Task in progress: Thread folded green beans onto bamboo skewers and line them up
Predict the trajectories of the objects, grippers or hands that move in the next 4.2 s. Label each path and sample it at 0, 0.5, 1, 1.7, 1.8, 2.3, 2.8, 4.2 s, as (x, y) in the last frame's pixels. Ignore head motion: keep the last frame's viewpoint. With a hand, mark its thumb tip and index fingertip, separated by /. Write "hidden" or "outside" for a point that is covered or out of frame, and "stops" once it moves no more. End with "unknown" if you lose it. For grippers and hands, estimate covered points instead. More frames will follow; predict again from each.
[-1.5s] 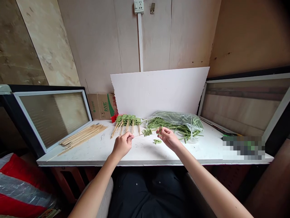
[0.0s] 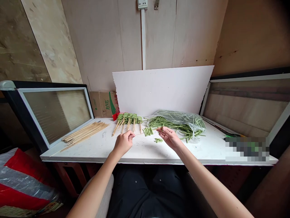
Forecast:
short green bean piece: (162, 128) (161, 128) (160, 129) (160, 130) (160, 130) (160, 129) (161, 130) (154, 129)
right hand: (163, 127)/(161, 129) (162, 127)/(161, 128) (162, 128)/(160, 127) (160, 128)/(159, 129) (160, 129)/(159, 130) (160, 129)/(160, 129) (161, 128)/(161, 129) (155, 132)/(157, 131)

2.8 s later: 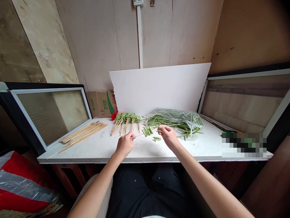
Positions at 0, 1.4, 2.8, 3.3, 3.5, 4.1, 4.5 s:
bamboo skewer with green bean pieces: (146, 132) (146, 130) (142, 128) stops
short green bean piece: (159, 129) (152, 128) (147, 126) hidden hidden hidden hidden
left hand: (132, 137)/(135, 139) (130, 137)/(134, 137) (128, 134)/(130, 136) stops
right hand: (159, 126)/(159, 128) (153, 130)/(155, 130) (159, 139)/(158, 140) (159, 127)/(157, 126) stops

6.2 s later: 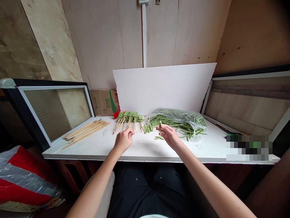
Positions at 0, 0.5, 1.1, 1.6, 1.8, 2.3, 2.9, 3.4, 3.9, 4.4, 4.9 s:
short green bean piece: (161, 124) (161, 124) (161, 124) (160, 125) (160, 125) (161, 125) (158, 126) (158, 127) (155, 126) (153, 128) hidden
right hand: (162, 126)/(160, 126) (162, 126)/(160, 126) (162, 126)/(160, 125) (162, 126)/(161, 127) (161, 126)/(160, 128) (162, 125)/(160, 126) (159, 127)/(159, 130) (159, 127)/(159, 131) (156, 129)/(156, 127) (160, 136)/(162, 138) (162, 130)/(161, 129)

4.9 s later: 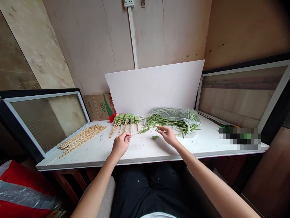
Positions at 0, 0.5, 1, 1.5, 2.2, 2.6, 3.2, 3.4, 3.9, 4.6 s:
short green bean piece: (157, 128) (156, 125) (156, 125) (156, 125) (156, 126) (155, 126) (158, 125) (157, 125) (159, 123) (153, 124)
right hand: (157, 130)/(156, 128) (158, 124)/(155, 123) (157, 125)/(154, 125) (157, 125)/(154, 125) (157, 124)/(155, 126) (157, 125)/(154, 126) (159, 122)/(158, 124) (158, 123)/(158, 125) (159, 122)/(160, 125) (152, 127)/(153, 127)

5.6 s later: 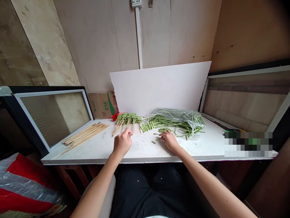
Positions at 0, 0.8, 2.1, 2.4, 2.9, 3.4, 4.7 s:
bamboo skewer with green bean pieces: (145, 127) (142, 138) (147, 132) (146, 132) (146, 132) (147, 132) (143, 127)
short green bean piece: hidden (158, 130) (158, 127) (158, 127) (157, 127) (157, 127) (149, 125)
left hand: (129, 134)/(131, 135) (130, 143)/(132, 144) (132, 136)/(134, 139) (132, 137)/(133, 139) (131, 137)/(133, 140) (132, 138)/(135, 140) (126, 136)/(130, 136)
right hand: (163, 137)/(159, 136) (157, 132)/(158, 132) (159, 129)/(156, 127) (159, 129)/(156, 128) (159, 130)/(156, 128) (159, 129)/(156, 129) (158, 134)/(156, 131)

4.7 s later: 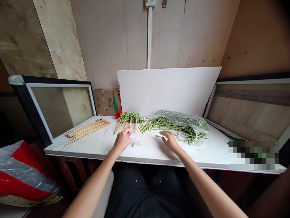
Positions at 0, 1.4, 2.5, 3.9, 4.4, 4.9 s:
bamboo skewer with green bean pieces: (145, 128) (148, 137) (150, 140) stops
left hand: (127, 134)/(131, 135) (134, 141)/(135, 145) (136, 144)/(137, 146) stops
right hand: (159, 136)/(157, 133) (166, 134)/(163, 133) (163, 138)/(161, 136) (162, 138)/(161, 137) (162, 138)/(161, 136) (162, 140)/(161, 139)

